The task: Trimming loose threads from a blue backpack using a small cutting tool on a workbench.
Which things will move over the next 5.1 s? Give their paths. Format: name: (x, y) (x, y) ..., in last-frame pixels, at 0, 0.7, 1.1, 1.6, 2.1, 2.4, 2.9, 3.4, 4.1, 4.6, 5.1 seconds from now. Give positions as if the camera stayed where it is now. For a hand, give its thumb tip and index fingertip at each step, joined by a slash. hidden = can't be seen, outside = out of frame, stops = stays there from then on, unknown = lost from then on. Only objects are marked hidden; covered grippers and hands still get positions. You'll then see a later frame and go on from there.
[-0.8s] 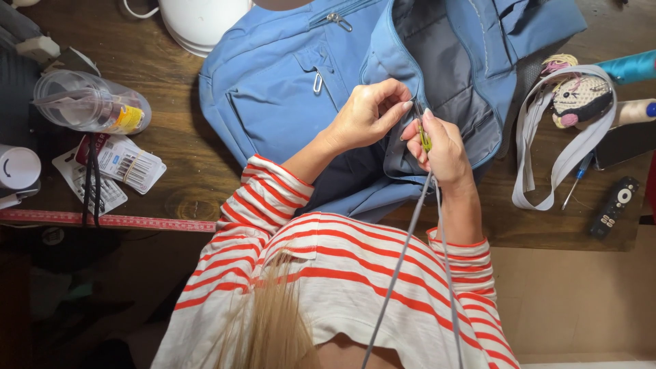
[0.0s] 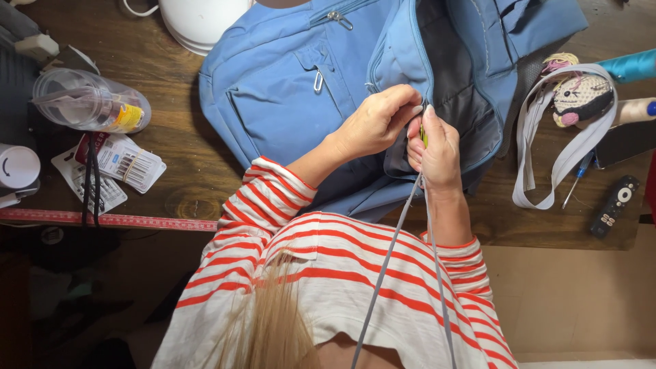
yellow-green thread snips: (423, 128) (422, 127) (438, 126) (444, 105) (438, 120) (444, 113) (422, 149) (420, 148) (415, 147) (417, 148) (428, 129)
left hand: (416, 108)/(418, 107) (418, 103)/(423, 107) (417, 105)/(421, 112) (408, 115)/(399, 121) (400, 94)/(396, 99) (415, 114)/(395, 106) (415, 112)/(412, 115) (414, 115)/(411, 118) (413, 118)/(414, 120) (413, 117)/(414, 120) (409, 109)/(400, 120)
right hand: (428, 108)/(407, 133) (429, 109)/(406, 130) (442, 106)/(420, 132) (427, 92)/(426, 98) (417, 103)/(419, 105) (429, 92)/(426, 109) (432, 136)/(411, 138) (432, 129)/(406, 137) (422, 127)/(406, 137) (426, 127)/(408, 138) (424, 106)/(417, 121)

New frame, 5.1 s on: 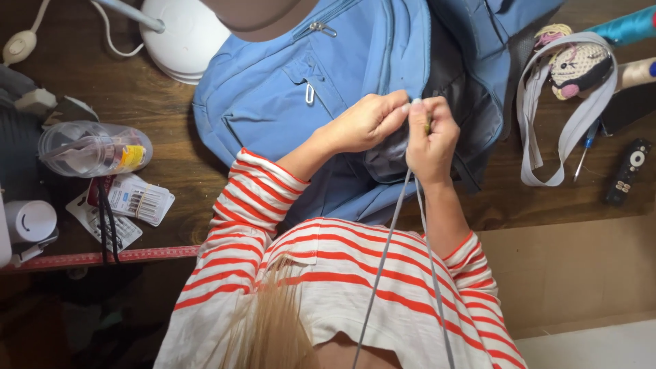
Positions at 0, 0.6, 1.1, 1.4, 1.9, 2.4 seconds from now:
yellow-green thread snips: (427, 123) (453, 130) (466, 143) (429, 135) stops
left hand: (405, 108)/(398, 119) (419, 115)/(417, 105) (423, 107)/(419, 112) (420, 106)/(416, 113) (420, 108)/(417, 114) (419, 101)/(419, 108)
right hand: (421, 101)/(415, 116) (441, 109)/(437, 120) (483, 123)/(455, 119) (442, 115)/(413, 131) (438, 107)/(415, 127) (434, 104)/(414, 124)

